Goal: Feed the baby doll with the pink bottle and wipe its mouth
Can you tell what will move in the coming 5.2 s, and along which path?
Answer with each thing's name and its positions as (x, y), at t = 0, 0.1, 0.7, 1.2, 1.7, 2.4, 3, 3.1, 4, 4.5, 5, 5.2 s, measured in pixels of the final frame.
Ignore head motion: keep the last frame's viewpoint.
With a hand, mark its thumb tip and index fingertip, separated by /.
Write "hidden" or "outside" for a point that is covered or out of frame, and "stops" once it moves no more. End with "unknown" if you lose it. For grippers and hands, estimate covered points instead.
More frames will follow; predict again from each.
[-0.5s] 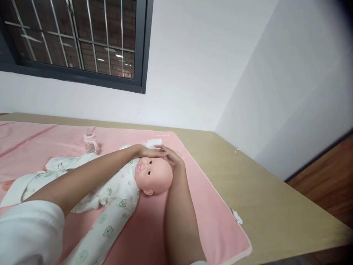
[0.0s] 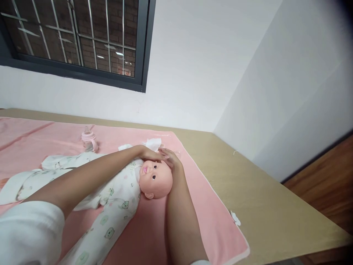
white tissue: (154, 144) (154, 144) (156, 144) (139, 147) (126, 149) (133, 167) (136, 170) (136, 170) (136, 167) (138, 166) (138, 168) (138, 169)
left hand: (171, 160)/(165, 170) (169, 157)/(161, 165) (138, 145)/(138, 149) (129, 144)/(137, 128) (124, 150)/(126, 150) (138, 170)/(136, 170) (139, 171)/(135, 173) (139, 170)/(134, 172) (138, 162)/(144, 165) (139, 158)/(145, 162) (141, 161)/(146, 168) (140, 163)/(146, 172)
right hand: (160, 149)/(159, 149) (160, 149)/(159, 148) (164, 143)/(163, 142) (140, 137)/(139, 134) (132, 137)/(131, 132) (156, 150)/(153, 148) stops

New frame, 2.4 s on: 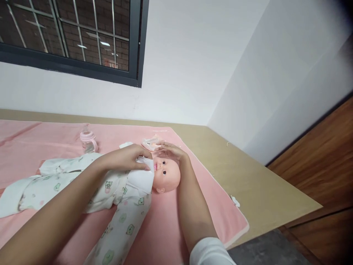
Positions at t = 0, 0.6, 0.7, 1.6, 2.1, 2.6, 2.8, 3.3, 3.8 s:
left hand: (151, 167)/(148, 168) (150, 168)/(147, 170) (150, 168)/(146, 170) (148, 159)/(153, 161) (148, 155)/(153, 159) (152, 158)/(157, 165) (150, 160)/(157, 168) (145, 154)/(154, 159) (150, 167)/(151, 169)

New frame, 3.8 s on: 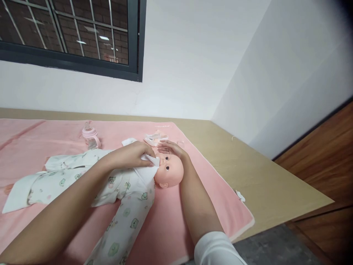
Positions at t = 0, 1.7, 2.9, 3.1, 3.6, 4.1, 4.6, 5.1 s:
white tissue: (150, 166) hidden (140, 138) (139, 139) (144, 140) (163, 136) (172, 136) (155, 127)
right hand: (162, 143)/(161, 141) (163, 143)/(160, 141) (163, 132)/(161, 127) (154, 131)/(148, 120) (149, 136)/(145, 128) (173, 128)/(166, 129) (173, 129)/(170, 127) (160, 130)/(160, 120)

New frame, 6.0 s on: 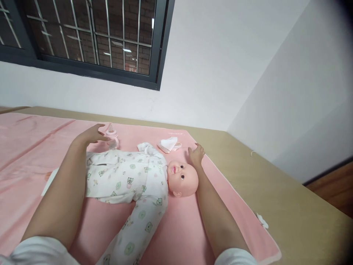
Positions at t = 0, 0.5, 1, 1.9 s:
pink baby bottle: (112, 138) (113, 138) (116, 132) (156, 142)
clear bottle cap: hidden (193, 152) (194, 151) (168, 129)
left hand: (112, 140)/(106, 127) (115, 141)/(112, 134) (120, 133)/(117, 124) (159, 147)/(159, 122)
right hand: (191, 148)/(195, 144) (193, 154)/(198, 148) (193, 149)/(200, 145) (160, 140)/(167, 117)

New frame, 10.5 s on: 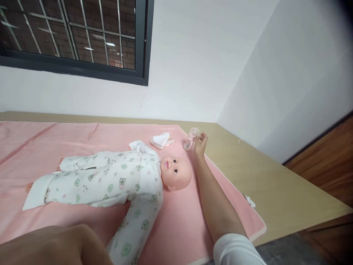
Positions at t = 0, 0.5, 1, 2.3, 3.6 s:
pink baby bottle: (190, 141) (190, 140) (188, 130) (115, 129) (106, 139)
clear bottle cap: (195, 133) (193, 133) (196, 122) (189, 140) (187, 146)
right hand: (197, 136)/(202, 133) (189, 137)/(196, 131) (190, 123)/(194, 121) (186, 141)/(192, 138) (192, 140)/(194, 141)

